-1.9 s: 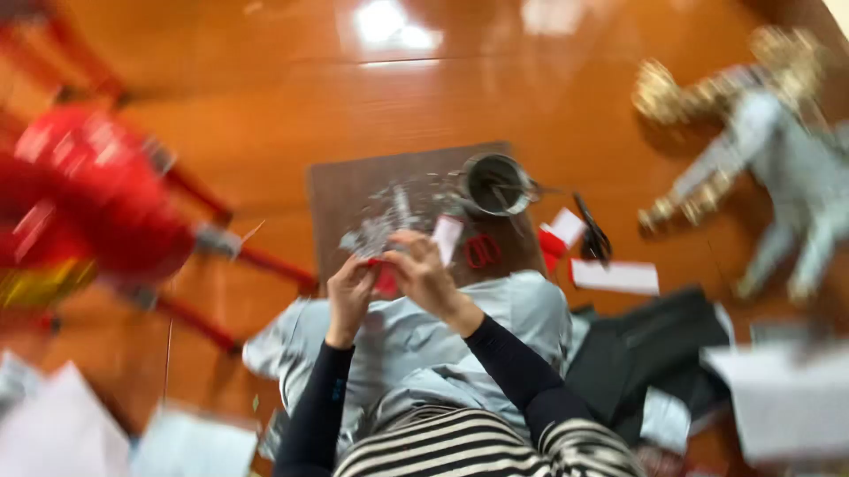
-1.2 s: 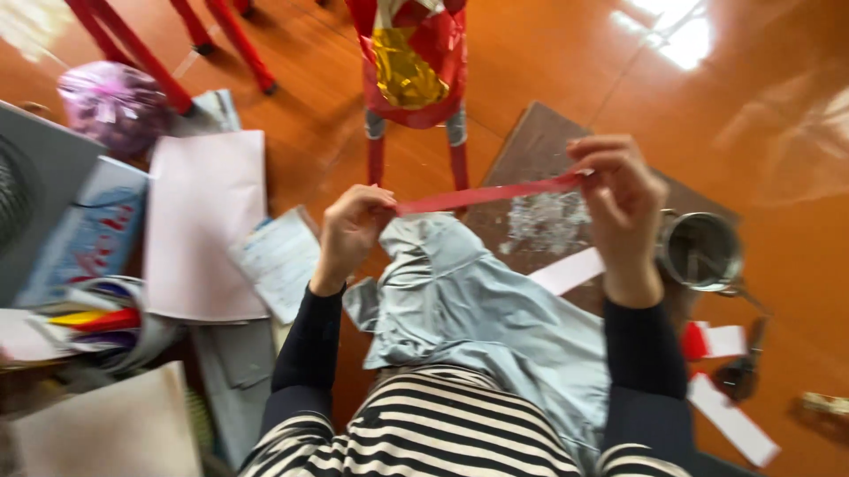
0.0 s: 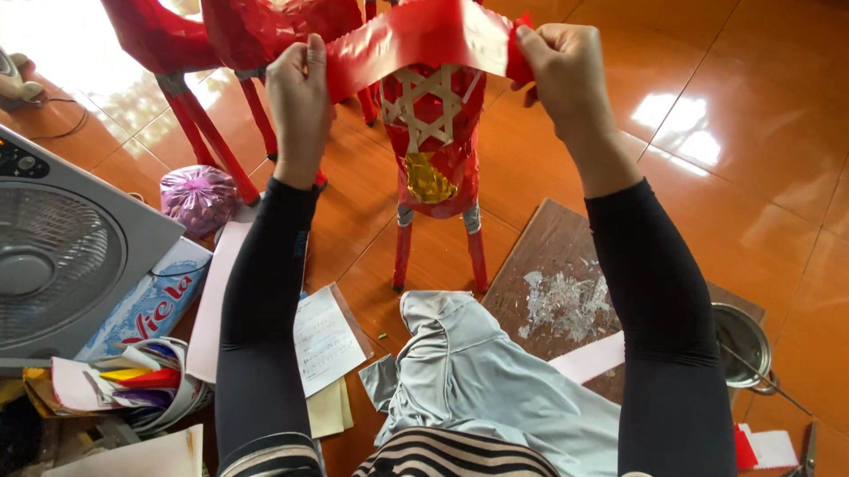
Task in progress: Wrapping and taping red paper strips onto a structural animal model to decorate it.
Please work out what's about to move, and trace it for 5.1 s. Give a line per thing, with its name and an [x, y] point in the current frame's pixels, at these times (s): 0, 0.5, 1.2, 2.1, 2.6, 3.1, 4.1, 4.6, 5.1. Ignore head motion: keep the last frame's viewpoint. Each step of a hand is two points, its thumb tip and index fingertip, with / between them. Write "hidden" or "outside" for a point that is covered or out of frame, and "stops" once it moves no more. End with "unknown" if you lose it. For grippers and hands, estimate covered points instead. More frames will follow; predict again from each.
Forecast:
red paper strip with white back: hidden hidden hidden hidden hidden hidden [576, 365] [593, 358] [578, 365]
wooden glue brush: hidden [718, 365] [718, 365] [718, 365] [718, 365] [718, 365] [715, 377] [695, 358] [665, 366]
left hand: [315, 40]/[310, 87] [379, 64]/[377, 96] [391, 89]/[382, 54] [414, 189]/[413, 168] [424, 231]/[427, 212] [450, 246]/[457, 231] [526, 392]/[518, 387] [559, 374]/[553, 354] [546, 365]/[545, 359]
right hand: [523, 27]/[516, 64] [485, 60]/[476, 94] [498, 75]/[511, 46] [694, 268]/[678, 232] [689, 316]/[688, 294] [711, 293]/[719, 275] [692, 400]/[708, 385] [667, 390]/[668, 386] [652, 403]/[638, 396]

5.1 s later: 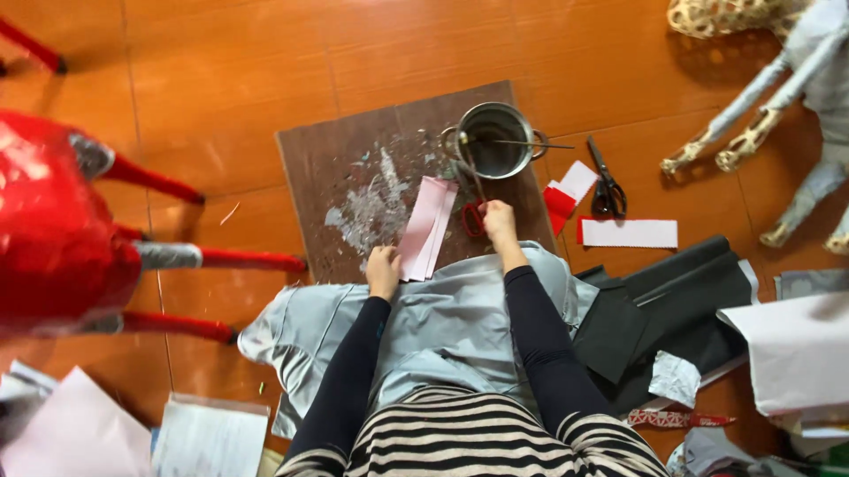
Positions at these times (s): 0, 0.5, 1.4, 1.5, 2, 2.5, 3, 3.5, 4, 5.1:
red paper strip with white back: [422, 228] [367, 218] [358, 221] [361, 221] [363, 213] [353, 214] [357, 190] [341, 202] [299, 231] outside
wooden glue brush: [472, 170] [415, 188] [381, 263] [384, 271] [397, 248] [346, 193] [380, 241] [484, 162] stops
left hand: [400, 252]/[396, 248] [372, 244]/[369, 244] [361, 254]/[373, 249] [362, 252]/[374, 247] [365, 245]/[378, 239] [356, 242]/[368, 238] [343, 201]/[357, 195] [317, 213]/[339, 199] [287, 232]/[303, 214] outside
right hand: [488, 202]/[477, 206] [442, 216]/[438, 209] [419, 287]/[409, 273] [422, 292]/[411, 279] [438, 276]/[427, 264] [374, 212]/[362, 200] [429, 269]/[411, 249] [376, 221]/[365, 200] [318, 247]/[299, 244] outside

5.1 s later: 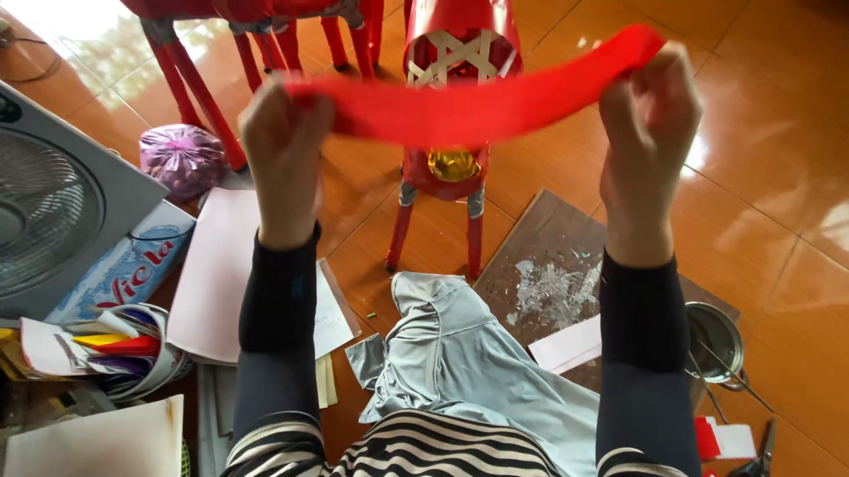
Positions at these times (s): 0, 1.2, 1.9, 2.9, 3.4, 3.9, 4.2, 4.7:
red paper strip with white back: [464, 114] [461, 47] [458, 46] [488, 63] stops
red paper strip with white back: hidden hidden hidden hidden [566, 317] [554, 322] [542, 304] [522, 290]
wooden glue brush: [704, 382] [704, 382] [704, 382] [704, 382] [704, 382] [686, 331] [664, 333] [653, 333]
left hand: [326, 103]/[322, 102] [372, 20]/[385, 56] [409, 33]/[418, 24] [349, 109]/[368, 82] [515, 309]/[515, 307] [514, 335]/[509, 321] [512, 325]/[512, 313] [501, 312]/[501, 305]
right hand: [612, 73]/[618, 89] [526, 35]/[513, 55] [515, 43]/[505, 39] [525, 158]/[548, 126] [522, 335]/[521, 323] [660, 377]/[665, 359] [613, 364]/[612, 371] [620, 370]/[601, 365]

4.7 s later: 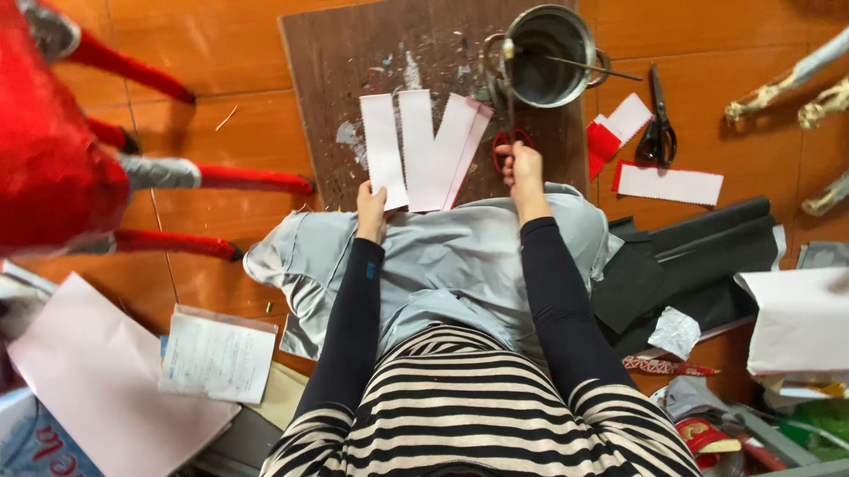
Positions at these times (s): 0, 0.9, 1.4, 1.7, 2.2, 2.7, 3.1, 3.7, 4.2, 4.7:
red paper strip with white back: [382, 150] [381, 151] [383, 150] [379, 145] [380, 149] [350, 139] [287, 231] outside outside outside
wooden glue brush: [509, 95] [391, 180] [428, 222] [391, 133] [468, 77] [582, 101] stops
left hand: [386, 185]/[382, 177] [385, 190]/[392, 187] [382, 189]/[388, 187] [380, 184]/[389, 178] [379, 184]/[390, 179] [338, 148]/[354, 131] [297, 225]/[273, 215] outside outside outside
right hand: [517, 140]/[499, 150] [429, 204]/[417, 192] [458, 247]/[449, 238] [424, 168]/[410, 149] [480, 127]/[475, 124] [379, 162]/[370, 158] [287, 218]/[279, 226] outside outside outside

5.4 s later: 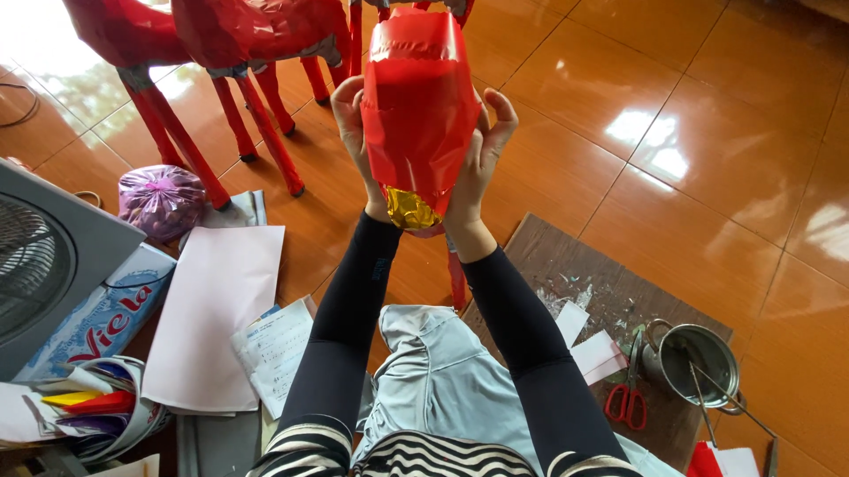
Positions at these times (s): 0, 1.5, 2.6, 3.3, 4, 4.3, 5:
red paper strip with white back: [568, 326] [568, 326] [539, 338] [519, 328] [527, 324] [528, 325] [546, 313]
wooden glue brush: [702, 401] [702, 401] [655, 370] [545, 305] [546, 397] [556, 325] [696, 353]
left hand: [377, 101]/[367, 82] [495, 347]/[498, 339] [511, 356]/[509, 352] [501, 360]/[506, 360] [507, 348]/[516, 354] [508, 348]/[518, 356] [527, 320]/[542, 328]
right hand: [473, 122]/[489, 96] [544, 362]/[542, 350] [640, 395]/[619, 388] [553, 347]/[549, 326] [562, 439]/[556, 426] [563, 365]/[560, 345] [680, 379]/[693, 362]

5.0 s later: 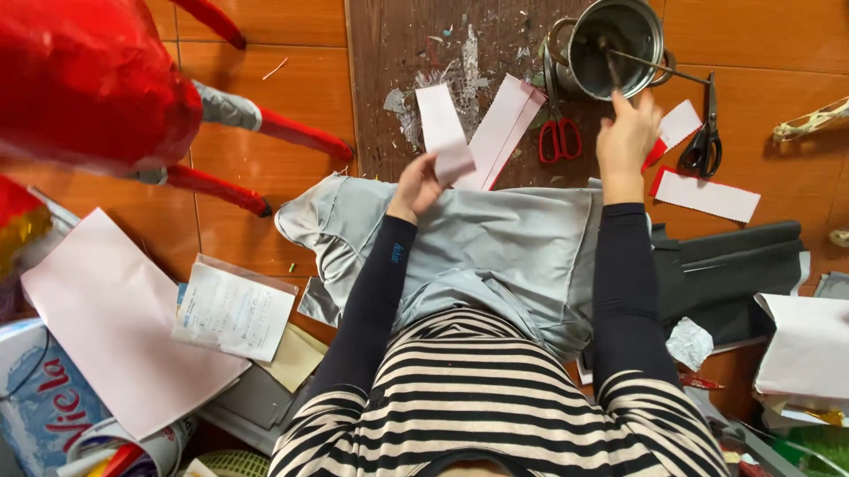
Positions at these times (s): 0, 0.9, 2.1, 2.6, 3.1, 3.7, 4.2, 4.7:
red paper strip with white back: [444, 133] [244, 224] [51, 98] [48, 92] [54, 84] [55, 70] [64, 68] [50, 77]
wooden glue brush: [613, 72] [569, 219] stops
left hand: [432, 151]/[453, 147] [214, 262]/[200, 206] outside outside outside outside outside outside
right hand: [604, 116]/[611, 88] [327, 178]/[313, 171] [91, 25]/[44, 3] [107, 34]/[64, 15] [84, 25]/[42, 11] outside outside [117, 19]/outside

